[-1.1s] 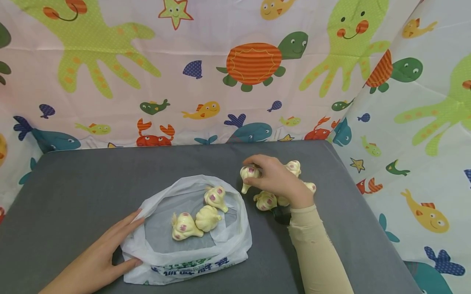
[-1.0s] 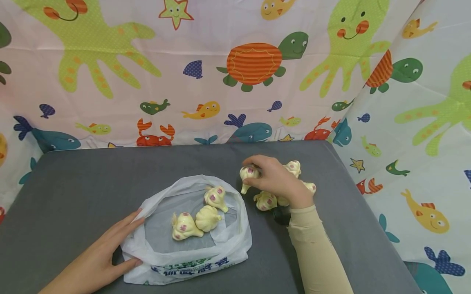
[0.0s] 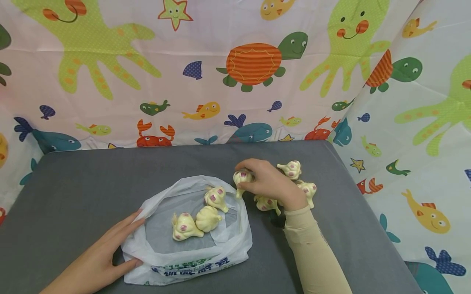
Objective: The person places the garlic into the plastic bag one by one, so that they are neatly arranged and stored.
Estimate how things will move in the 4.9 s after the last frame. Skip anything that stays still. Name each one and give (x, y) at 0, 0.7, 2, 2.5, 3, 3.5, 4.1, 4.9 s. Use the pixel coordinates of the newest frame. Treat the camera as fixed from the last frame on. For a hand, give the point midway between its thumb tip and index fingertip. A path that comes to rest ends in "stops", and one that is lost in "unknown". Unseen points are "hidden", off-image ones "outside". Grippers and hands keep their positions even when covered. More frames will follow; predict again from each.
garlic bulb: (242, 180) (238, 183) (231, 189) (227, 192) (222, 196) (218, 200) stops
right hand: (239, 178) (235, 181) (227, 187) (222, 191) (217, 196) (214, 199) stops

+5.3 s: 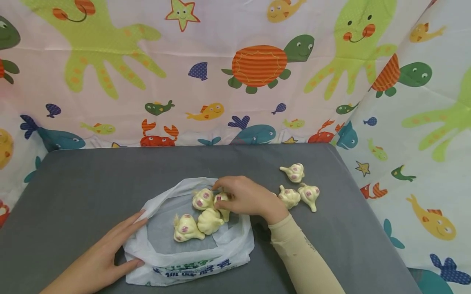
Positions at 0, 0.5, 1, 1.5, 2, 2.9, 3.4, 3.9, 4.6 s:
right hand: (216, 197) (218, 193) (227, 182) (236, 175) (243, 171) (260, 162) (270, 159) (280, 158) (289, 160)

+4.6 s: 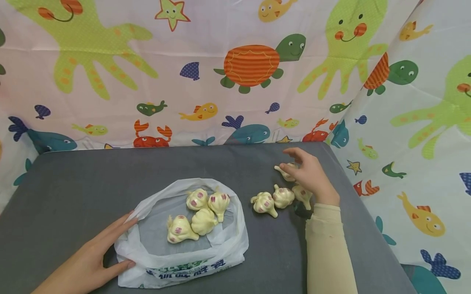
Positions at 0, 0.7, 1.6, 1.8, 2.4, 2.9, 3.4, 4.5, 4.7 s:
garlic bulb: (288, 172) (288, 171) (289, 169) (289, 171) (289, 173) (286, 172) (281, 171) (270, 173) (268, 174)
right hand: (283, 159) (285, 163) (286, 167) (287, 168) (286, 168) (284, 167) (279, 167) (267, 172) (265, 173)

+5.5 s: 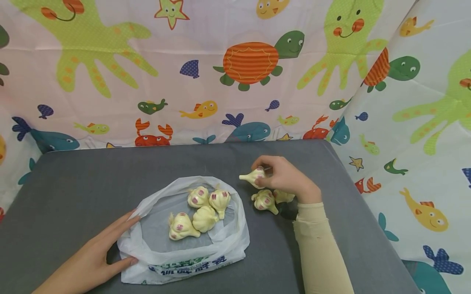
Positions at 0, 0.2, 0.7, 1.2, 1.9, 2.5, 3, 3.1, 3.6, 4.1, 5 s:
garlic bulb: (255, 178) (252, 179) (244, 183) (238, 187) (234, 189) (225, 195) (218, 199) stops
right hand: (255, 177) (252, 178) (243, 182) (238, 186) (232, 189) (222, 195) (216, 198) (215, 199) (212, 200) (213, 197) (226, 190)

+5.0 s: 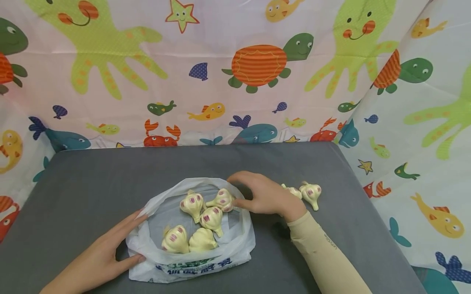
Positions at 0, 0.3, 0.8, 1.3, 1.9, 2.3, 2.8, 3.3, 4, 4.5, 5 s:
garlic bulb: (311, 193) (311, 193) (311, 193) (311, 193) (311, 193) (308, 191) (308, 192) (309, 191) (309, 188) (308, 184) (299, 178)
right hand: (232, 191) (244, 189) (263, 186) (283, 181) (298, 184) (302, 186) (305, 190) (306, 190) (307, 187) (306, 184) (298, 180)

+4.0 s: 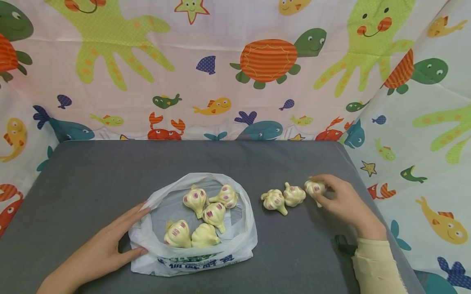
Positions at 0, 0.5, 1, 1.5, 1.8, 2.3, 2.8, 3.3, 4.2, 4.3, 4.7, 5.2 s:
garlic bulb: (315, 189) (315, 185) (306, 179) (294, 177) (291, 176) (284, 175) (272, 173) (257, 176) (240, 184) (239, 185) (237, 188) (233, 191)
right hand: (312, 186) (311, 184) (303, 179) (293, 177) (290, 177) (282, 175) (271, 175) (257, 178) (241, 185) (240, 186) (237, 188) (232, 191)

